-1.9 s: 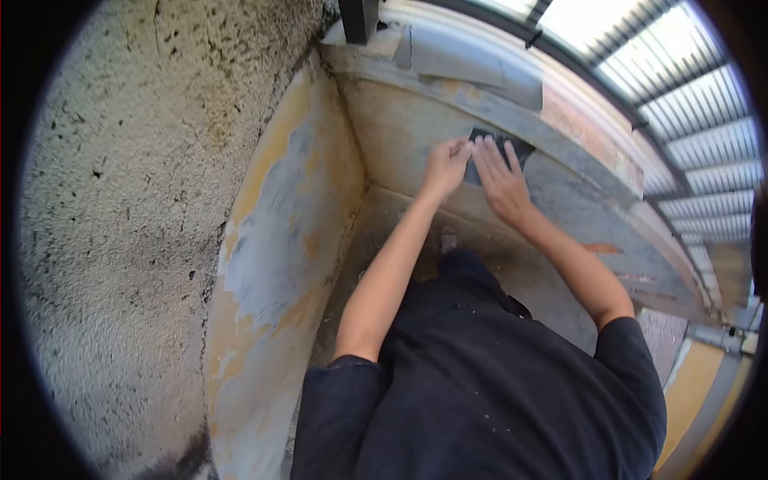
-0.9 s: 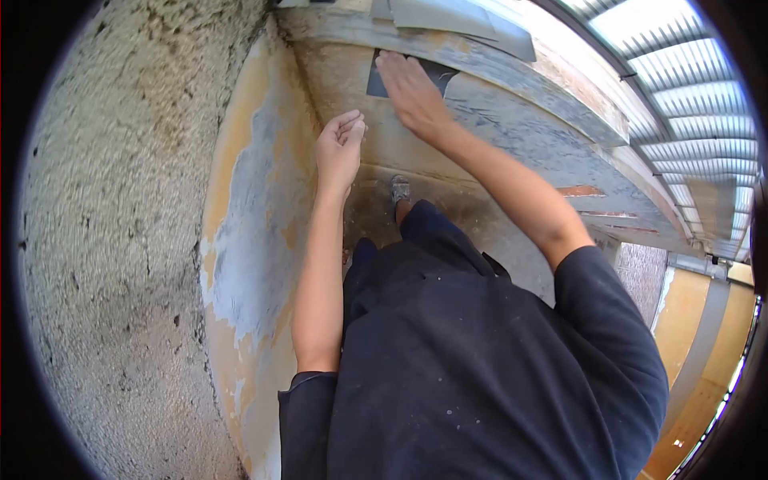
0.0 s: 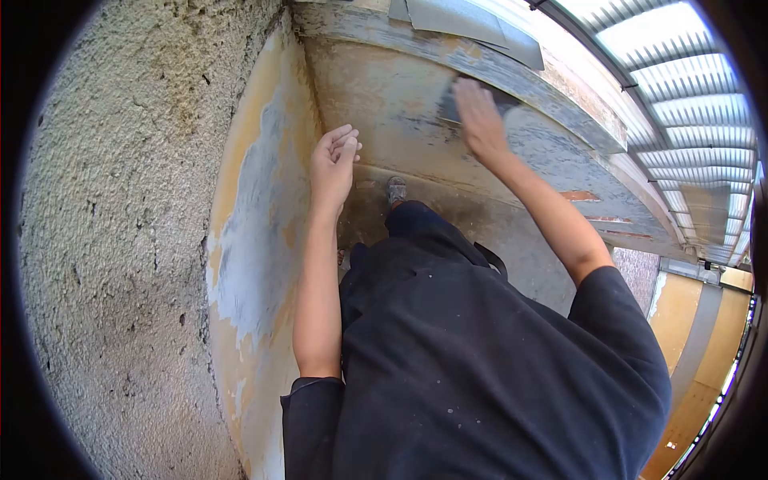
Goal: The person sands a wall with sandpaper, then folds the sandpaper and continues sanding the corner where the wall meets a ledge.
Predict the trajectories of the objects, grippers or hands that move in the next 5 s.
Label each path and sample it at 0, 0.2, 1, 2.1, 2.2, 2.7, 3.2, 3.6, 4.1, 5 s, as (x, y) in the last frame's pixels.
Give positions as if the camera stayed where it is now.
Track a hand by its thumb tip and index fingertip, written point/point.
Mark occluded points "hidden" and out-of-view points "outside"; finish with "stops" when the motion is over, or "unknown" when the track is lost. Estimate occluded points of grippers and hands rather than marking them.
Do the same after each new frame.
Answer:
dark sandpaper piece: (476, 104) (413, 78) (506, 115) (419, 81) (467, 98) (405, 77) (456, 95) (501, 115) (432, 85) (455, 101)
left hand: (352, 136)/(349, 125) (367, 129)/(365, 118) (373, 137)/(371, 127) (370, 137)/(369, 126) (369, 138)/(368, 127) (367, 147)/(365, 136) (362, 150)/(359, 139) (358, 154)/(357, 143) unknown
right hand: (469, 116)/(457, 85) (412, 90)/(394, 59) (498, 124)/(490, 94) (413, 97)/(394, 61) (459, 111)/(445, 78) (404, 94)/(384, 58) (446, 112)/(432, 77) (493, 127)/(482, 95) (424, 97)/(405, 64) (446, 117)/(430, 85)

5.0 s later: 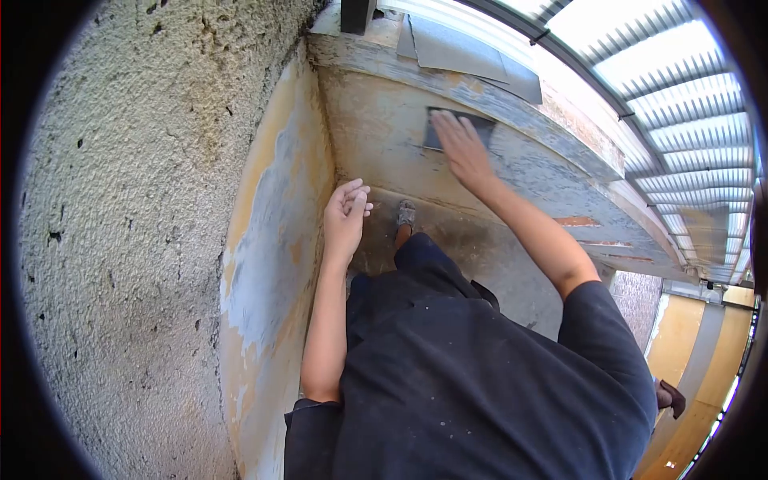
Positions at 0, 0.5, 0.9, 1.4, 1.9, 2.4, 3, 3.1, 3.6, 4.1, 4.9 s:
dark sandpaper piece: (458, 132) (473, 139) (453, 132) (435, 125) (403, 109) (392, 101) (396, 104) (454, 122) (408, 107) (412, 109) (423, 111)
right hand: (450, 146)/(435, 115) (459, 150)/(443, 122) (444, 145)/(428, 115) (429, 139)/(411, 109) (400, 128)/(380, 99) (394, 121)/(374, 86) (392, 118)/(373, 87) (446, 136)/(432, 104) (413, 124)/(395, 91) (412, 125)/(399, 92) (419, 126)/(403, 92)

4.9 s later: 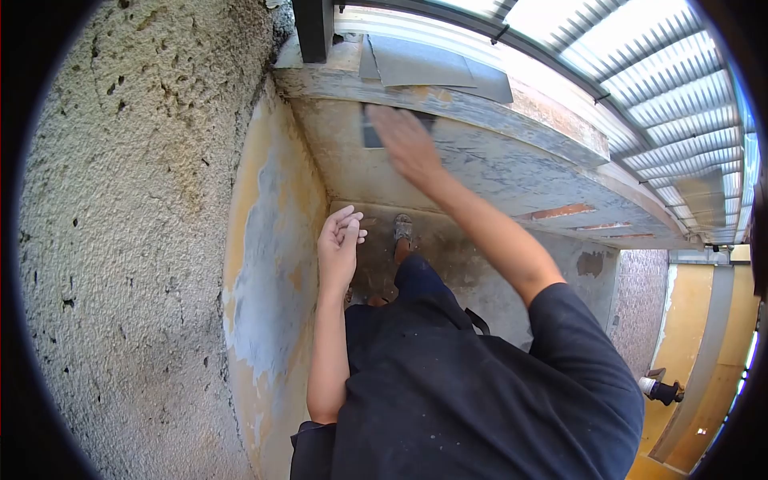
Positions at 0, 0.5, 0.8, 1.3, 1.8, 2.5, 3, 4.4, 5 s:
dark sandpaper piece: (397, 127) (388, 127) (483, 148) (414, 131) (386, 127) (398, 127) (390, 126) (468, 153) (429, 142)
left hand: (354, 221)/(351, 208) (351, 223)/(349, 210) (355, 220)/(352, 207) (346, 215)/(343, 201) (351, 165)/(348, 153) (346, 170)/(341, 157) (350, 160)/(341, 144) (367, 96)/(351, 60) (367, 97)/(350, 63)
right hand: (395, 143)/(375, 112) (390, 143)/(372, 112) (471, 157)/(457, 129) (410, 145)/(392, 115) (391, 142)/(372, 111) (398, 141)/(379, 113) (391, 143)/(371, 113) (457, 159)/(438, 133) (427, 154)/(407, 127)

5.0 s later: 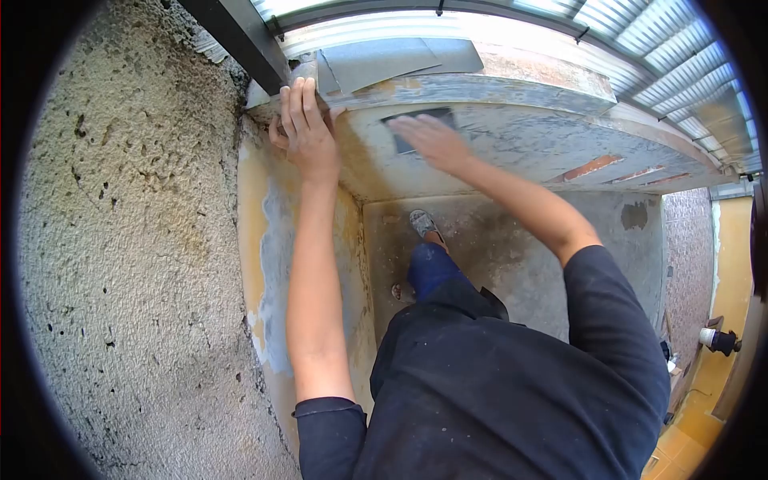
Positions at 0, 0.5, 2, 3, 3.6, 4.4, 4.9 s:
dark sandpaper piece: (422, 131) (403, 132) (443, 130) (445, 132) (399, 130) (396, 127) (403, 127)
right hand: (425, 143)/(395, 122) (411, 141)/(380, 122) (437, 143)/(408, 121) (441, 147)/(416, 122) (406, 145)/(379, 125) (404, 141)/(375, 121) (413, 144)/(385, 123)

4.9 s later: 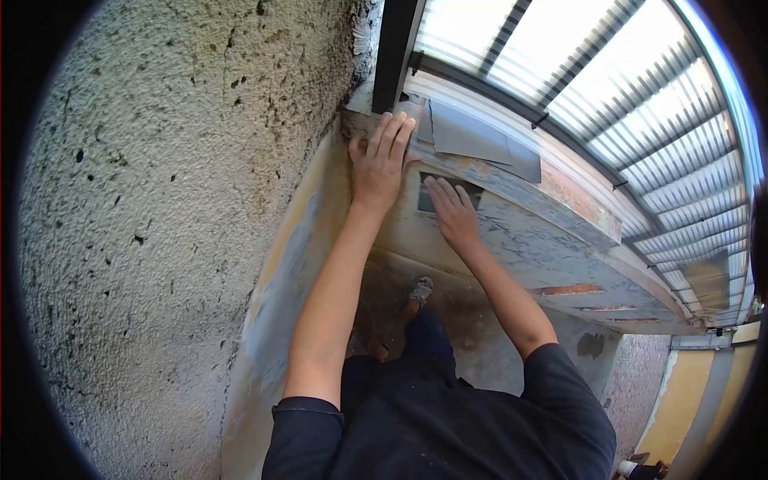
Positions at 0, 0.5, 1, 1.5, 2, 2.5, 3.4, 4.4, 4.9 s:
dark sandpaper piece: (449, 196) (468, 203) (485, 213) (489, 216) (487, 219) (486, 218) (436, 198) (439, 201) (471, 213)
right hand: (449, 213)/(437, 186) (457, 213)/(448, 186) (473, 221)/(463, 194) (475, 226)/(465, 196) (475, 230)/(467, 199) (473, 229)/(464, 199) (431, 213)/(420, 183) (439, 216)/(425, 188) (465, 225)/(452, 197)

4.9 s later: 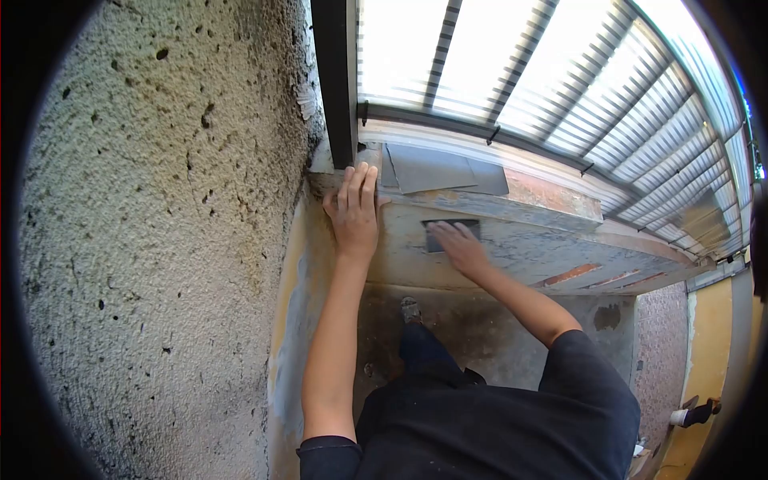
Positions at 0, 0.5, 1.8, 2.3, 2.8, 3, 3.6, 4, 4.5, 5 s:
dark sandpaper piece: (452, 235) (472, 239) (454, 232) (480, 237) (461, 240) (427, 233) (416, 231) (430, 232) stops
right hand: (449, 248)/(431, 225) (464, 250)/(447, 227) (448, 248)/(434, 223) (469, 249)/(456, 224) (449, 251)/(438, 226) (427, 247)/(413, 221) (413, 246)/(400, 218) (430, 246)/(414, 220) stops

